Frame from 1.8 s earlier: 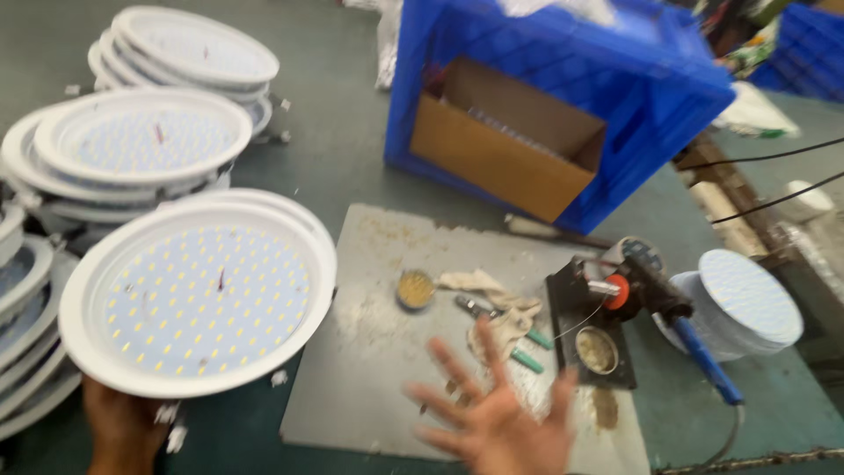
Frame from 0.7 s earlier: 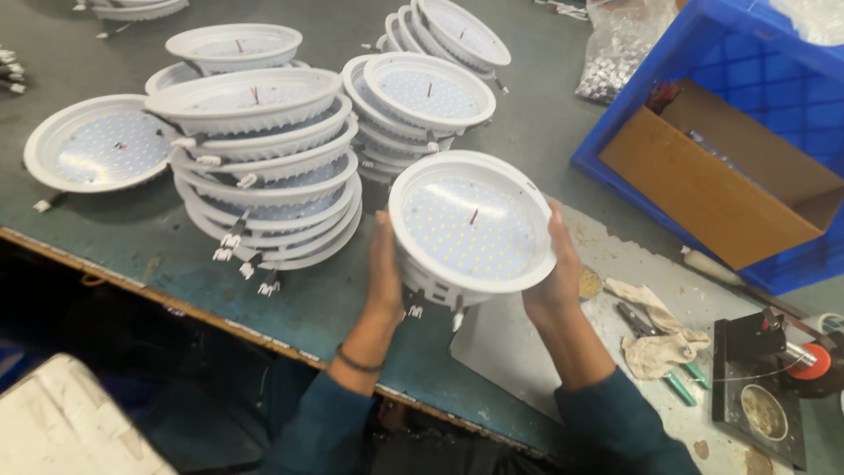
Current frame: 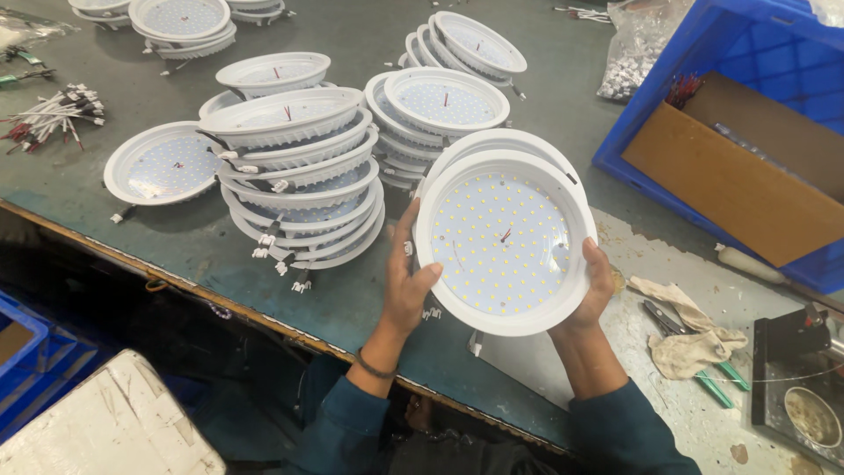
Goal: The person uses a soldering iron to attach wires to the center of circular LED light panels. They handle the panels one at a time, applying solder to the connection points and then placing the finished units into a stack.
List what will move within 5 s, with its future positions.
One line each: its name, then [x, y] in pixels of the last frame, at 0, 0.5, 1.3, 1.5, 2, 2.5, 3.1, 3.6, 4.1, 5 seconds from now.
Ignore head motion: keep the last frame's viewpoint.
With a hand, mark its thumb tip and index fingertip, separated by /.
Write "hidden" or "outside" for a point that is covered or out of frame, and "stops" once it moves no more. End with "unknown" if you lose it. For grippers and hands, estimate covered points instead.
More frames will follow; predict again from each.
white round LED panel: [504, 243] [624, 382] [598, 402] [601, 406] [598, 409] [596, 405] [596, 412] [594, 401] stops
white round LED panel: [504, 211] [613, 328] [640, 349] stops
left hand: [436, 269]/[419, 203] [541, 446]/[513, 323] [573, 422]/[572, 378] [584, 409]/[595, 385] [582, 408]/[600, 389] [588, 394]/[591, 389] [590, 397]/[580, 388] [584, 384]/[573, 374] [579, 386]/[571, 380] [601, 401]/[592, 391]
right hand: [589, 246]/[555, 217] [726, 400]/[668, 343] [692, 457]/[757, 402] [656, 461]/[741, 413] [661, 452]/[735, 403] [659, 455]/[723, 402] [675, 447]/[716, 390] [678, 418]/[683, 368] [675, 401]/[693, 346] [669, 415]/[693, 370]

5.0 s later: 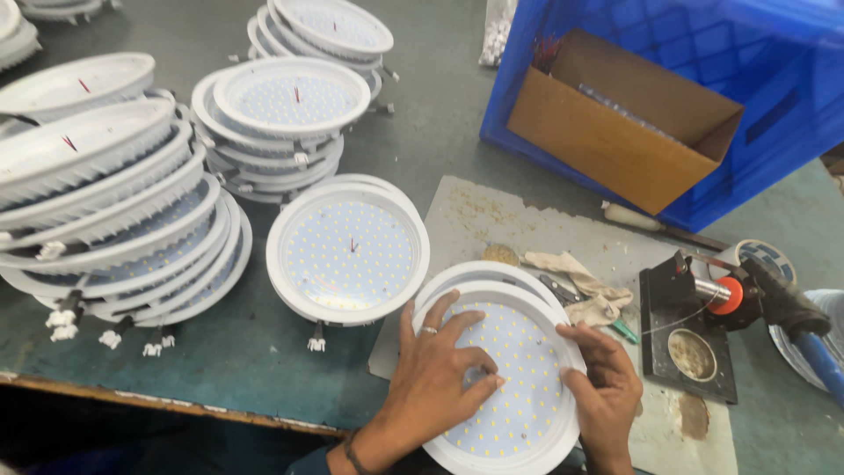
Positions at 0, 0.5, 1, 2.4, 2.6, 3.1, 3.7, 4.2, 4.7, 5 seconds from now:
white round LED panel: [496, 380] [498, 381] [505, 389] [503, 368] [502, 369] [508, 373] [505, 357] stops
blue-handled soldering iron: [807, 344] [807, 344] [807, 344] [807, 344] [807, 344] [818, 352] outside [640, 407] [618, 399] [613, 402]
left hand: [497, 389]/[488, 381] [492, 388]/[483, 385] [488, 410]/[492, 404] [498, 373]/[497, 365] [498, 378]/[499, 369] [499, 378]/[495, 372] [497, 362]/[494, 360] [497, 362]/[491, 361] stops
right hand: [567, 378]/[582, 331] [570, 380]/[584, 338] [583, 396]/[593, 361] [723, 405]/[756, 395] [773, 409]/[824, 410] [829, 379]/outside outside [731, 425]/[714, 427] [701, 416]/[681, 414] [699, 426]/[686, 423]

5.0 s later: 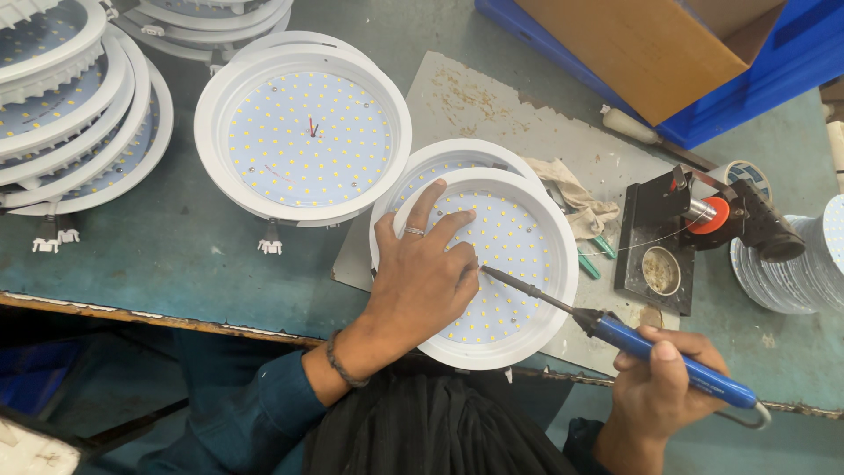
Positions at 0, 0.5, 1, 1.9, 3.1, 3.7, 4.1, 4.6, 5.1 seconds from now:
white round LED panel: [485, 269] [484, 269] [484, 269] [484, 270] [480, 281] [465, 301] [482, 284] [499, 287] [495, 287]
blue-handled soldering iron: [607, 326] [608, 327] [617, 332] [614, 333] [612, 246] [612, 237] [621, 263] [604, 293] [596, 288]
left hand: [472, 271]/[464, 269] [472, 274]/[462, 271] [470, 273]/[462, 272] [472, 275]/[464, 271] [424, 303]/[421, 286] [390, 253]/[445, 235] [447, 198]/[496, 198] [485, 280]/[500, 274] [494, 287]/[496, 287]
right hand: [671, 349]/[655, 345] [670, 351]/[653, 347] [682, 359]/[663, 352] [679, 358]/[661, 353] [604, 302]/[624, 278] [612, 305]/[616, 280] [538, 317]/[605, 301] [541, 345]/[591, 327] [538, 344]/[583, 325]

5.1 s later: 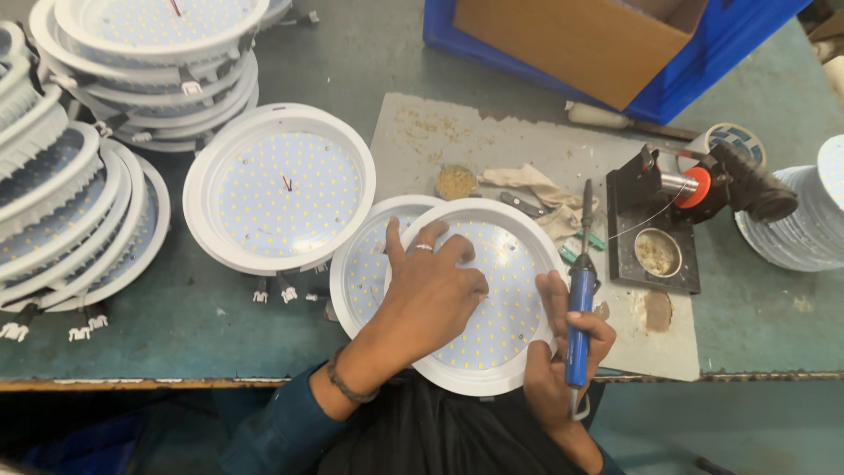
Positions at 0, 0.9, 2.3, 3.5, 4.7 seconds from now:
blue-handled soldering iron: [582, 278] [637, 293] [617, 335] [610, 336] [648, 346]
right hand: [536, 343]/[568, 318] [607, 332]/[640, 320] [663, 341]/[663, 336] [657, 346]/[650, 342] [711, 363]/[719, 361]

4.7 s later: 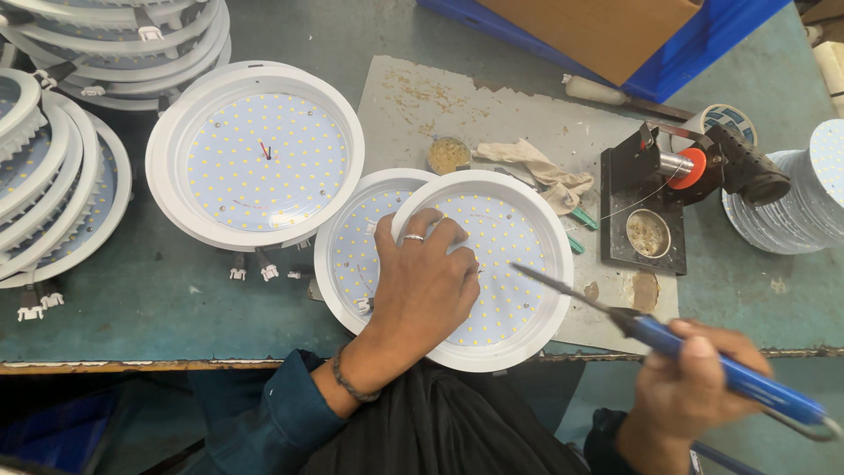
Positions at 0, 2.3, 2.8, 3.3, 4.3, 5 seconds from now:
white round LED panel: [481, 270] outside hidden hidden hidden hidden
blue-handled soldering iron: [644, 329] hidden [758, 242] stops
left hand: [471, 274]/[467, 270] outside unknown

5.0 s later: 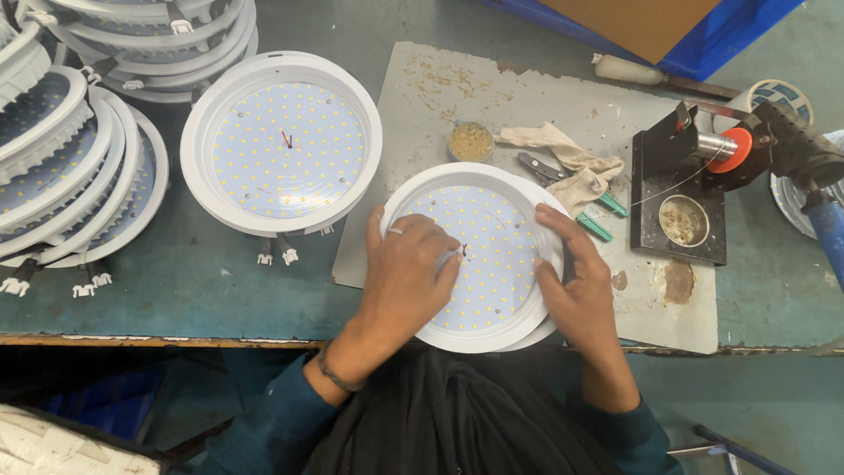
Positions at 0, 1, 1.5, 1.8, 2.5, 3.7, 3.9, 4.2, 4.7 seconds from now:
white round LED panel: [470, 257] [492, 266] [506, 287] [518, 270] [513, 270] stops
left hand: [454, 257]/[453, 248] [490, 165]/[507, 149] [563, 208]/[570, 197] [501, 269]/[510, 260] [505, 289]/[513, 275] [510, 274]/[503, 270] [507, 274]/[499, 269] [503, 274]/[496, 270] [499, 275]/[491, 272]
right hand: [538, 265]/[542, 216] [637, 301]/[709, 249] [574, 327]/[602, 255] [573, 324]/[606, 259] [570, 325]/[597, 261] stops

